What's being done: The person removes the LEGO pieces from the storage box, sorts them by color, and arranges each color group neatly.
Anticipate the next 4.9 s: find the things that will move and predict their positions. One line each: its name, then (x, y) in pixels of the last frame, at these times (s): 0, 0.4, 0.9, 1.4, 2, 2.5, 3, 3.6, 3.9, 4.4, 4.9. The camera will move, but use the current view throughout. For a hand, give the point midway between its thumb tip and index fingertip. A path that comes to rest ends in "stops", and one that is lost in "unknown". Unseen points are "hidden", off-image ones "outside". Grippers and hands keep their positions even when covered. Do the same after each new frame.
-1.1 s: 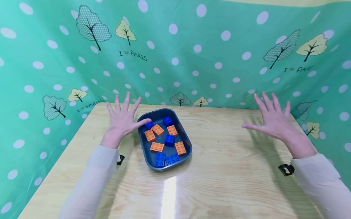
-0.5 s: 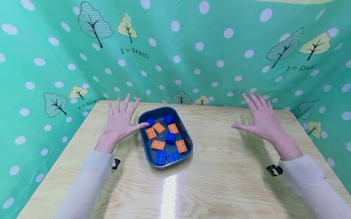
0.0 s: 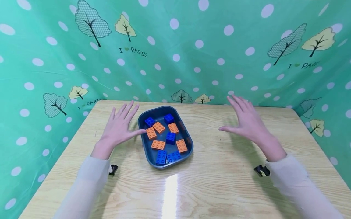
blue square LEGO brick: (171, 138) (171, 138) (171, 138) (171, 138) (169, 140) (169, 139) (186, 123) (216, 111) (218, 116) stops
left hand: (139, 118) (140, 122) (142, 126) stops
right hand: (223, 113) (212, 118) (196, 124) (170, 135) (166, 140) (167, 138) (187, 122) (218, 109) (220, 113) (220, 116) (220, 109)

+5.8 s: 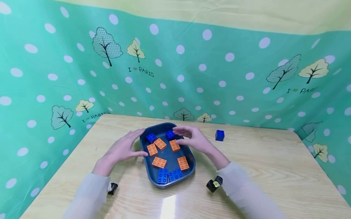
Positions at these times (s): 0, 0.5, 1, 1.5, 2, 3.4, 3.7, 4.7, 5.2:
blue square LEGO brick: (151, 138) (151, 138) (151, 138) (148, 142) (148, 143) (155, 133) (171, 124) (230, 123) (232, 134)
right hand: (172, 135) (155, 138) (151, 141) (149, 144) (148, 145) (156, 131) (172, 123) (232, 122) (234, 134)

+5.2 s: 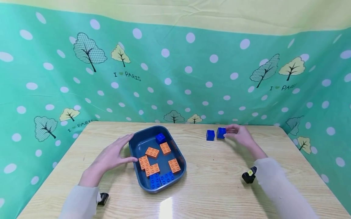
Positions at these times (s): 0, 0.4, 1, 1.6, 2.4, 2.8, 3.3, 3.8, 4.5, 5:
blue square LEGO brick: (160, 138) (160, 138) (160, 138) (160, 138) (160, 138) (160, 138) (160, 138) (156, 141) (152, 144) (153, 145)
right hand: (223, 132) (221, 135) (220, 135) (223, 127) (191, 130) (168, 135) (155, 139) (152, 143) stops

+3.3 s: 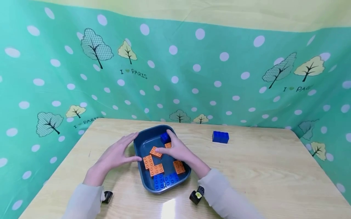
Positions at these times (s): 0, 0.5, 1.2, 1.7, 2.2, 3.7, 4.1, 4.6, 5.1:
blue square LEGO brick: (165, 138) (161, 141) (157, 143) (158, 145) (159, 144) (238, 131) (236, 138) (233, 137) (233, 138)
right hand: (160, 139) (157, 142) (154, 141) (155, 143) (157, 143) (240, 130) (237, 138) (233, 137) (232, 138)

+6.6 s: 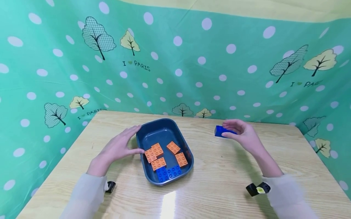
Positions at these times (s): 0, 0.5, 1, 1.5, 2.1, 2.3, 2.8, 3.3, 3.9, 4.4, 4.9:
flat blue LEGO brick: (162, 175) (162, 175) (162, 175) (158, 174) (157, 172) (156, 171) (155, 172) (156, 173) (156, 169) (162, 158) (189, 139)
right hand: (222, 128) (188, 141) (160, 166) (156, 173) (155, 171) (154, 171) (155, 171) (155, 173) (154, 171) (160, 159) (188, 140)

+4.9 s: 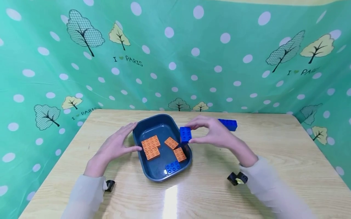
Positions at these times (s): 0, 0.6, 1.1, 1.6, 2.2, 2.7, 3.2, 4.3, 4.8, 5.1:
flat blue LEGO brick: (185, 135) (222, 117) (239, 118) (242, 123) (239, 128) stops
right hand: (185, 136) (224, 118) (242, 118) (245, 122) (241, 127) (239, 125) (245, 119) (215, 124) (187, 140) (171, 154)

